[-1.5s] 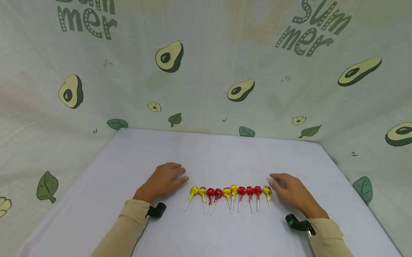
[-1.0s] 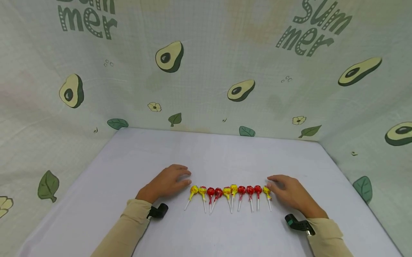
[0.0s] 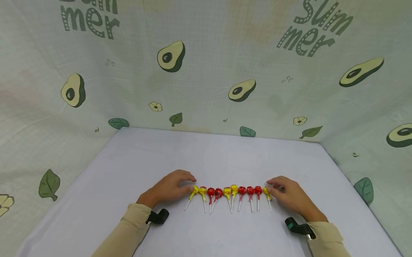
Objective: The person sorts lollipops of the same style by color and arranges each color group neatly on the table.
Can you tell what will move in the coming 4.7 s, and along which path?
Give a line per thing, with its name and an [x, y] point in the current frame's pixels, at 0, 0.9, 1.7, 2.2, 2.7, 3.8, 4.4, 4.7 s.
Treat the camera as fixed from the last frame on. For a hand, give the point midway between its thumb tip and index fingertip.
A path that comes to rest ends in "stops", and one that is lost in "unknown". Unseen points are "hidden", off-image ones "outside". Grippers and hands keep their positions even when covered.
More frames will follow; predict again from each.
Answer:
yellow lollipop: [268, 193] [268, 193] [268, 193] [268, 190] [266, 185] [256, 170] [252, 162] [250, 159]
right hand: [270, 188] [269, 191] [270, 191] [271, 188] [269, 184] [258, 167] [254, 159] [252, 157]

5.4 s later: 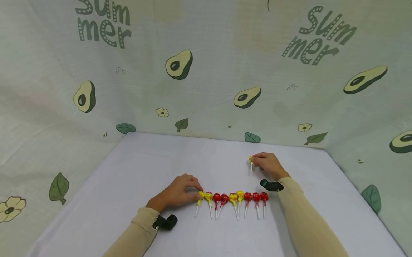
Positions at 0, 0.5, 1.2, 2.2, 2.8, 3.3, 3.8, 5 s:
right hand: [253, 159] [252, 158] [252, 157] [253, 158] [257, 159] [260, 163] [262, 170] [266, 187]

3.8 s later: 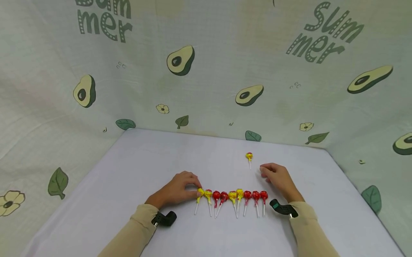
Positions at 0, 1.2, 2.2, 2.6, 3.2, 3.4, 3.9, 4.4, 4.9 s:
yellow lollipop: [200, 195] [200, 195] [200, 194] [200, 193] [200, 184] [202, 181] [211, 171] [219, 165] [226, 164]
left hand: [201, 195] [201, 195] [201, 195] [201, 192] [201, 182] [204, 180] [213, 169] [221, 163] [229, 161]
right hand: [263, 169] [267, 186] [266, 195] stops

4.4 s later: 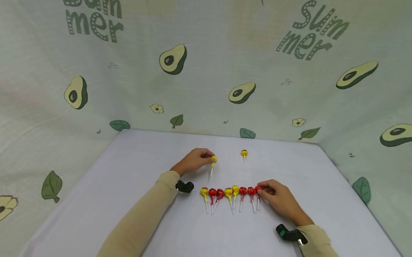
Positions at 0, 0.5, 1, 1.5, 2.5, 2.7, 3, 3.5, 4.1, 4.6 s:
yellow lollipop: [214, 163] [222, 161] [227, 159] [229, 157] [237, 153] stops
left hand: [216, 161] [223, 159] [228, 157] [230, 156] [238, 151] stops

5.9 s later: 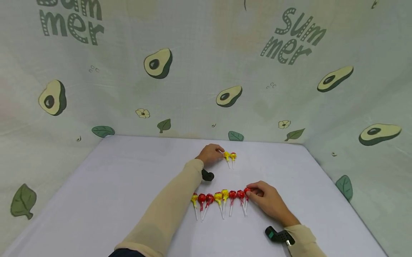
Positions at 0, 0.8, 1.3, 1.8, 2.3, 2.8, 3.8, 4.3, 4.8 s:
left hand: [225, 156] [216, 159] [208, 175] [201, 181] [195, 186] [194, 192] [194, 197] stops

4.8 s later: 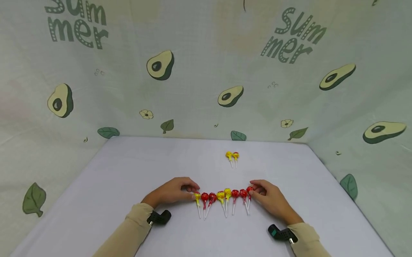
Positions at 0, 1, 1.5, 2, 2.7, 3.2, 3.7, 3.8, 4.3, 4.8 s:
red lollipop: [250, 193] [250, 193] [251, 192] [252, 192] [254, 188] [252, 182] [251, 176] [250, 174] [247, 170] [243, 169]
right hand: [252, 190] [253, 192] [254, 191] [255, 190] [256, 186] [255, 179] [252, 172] [252, 171] [248, 166] [246, 166]

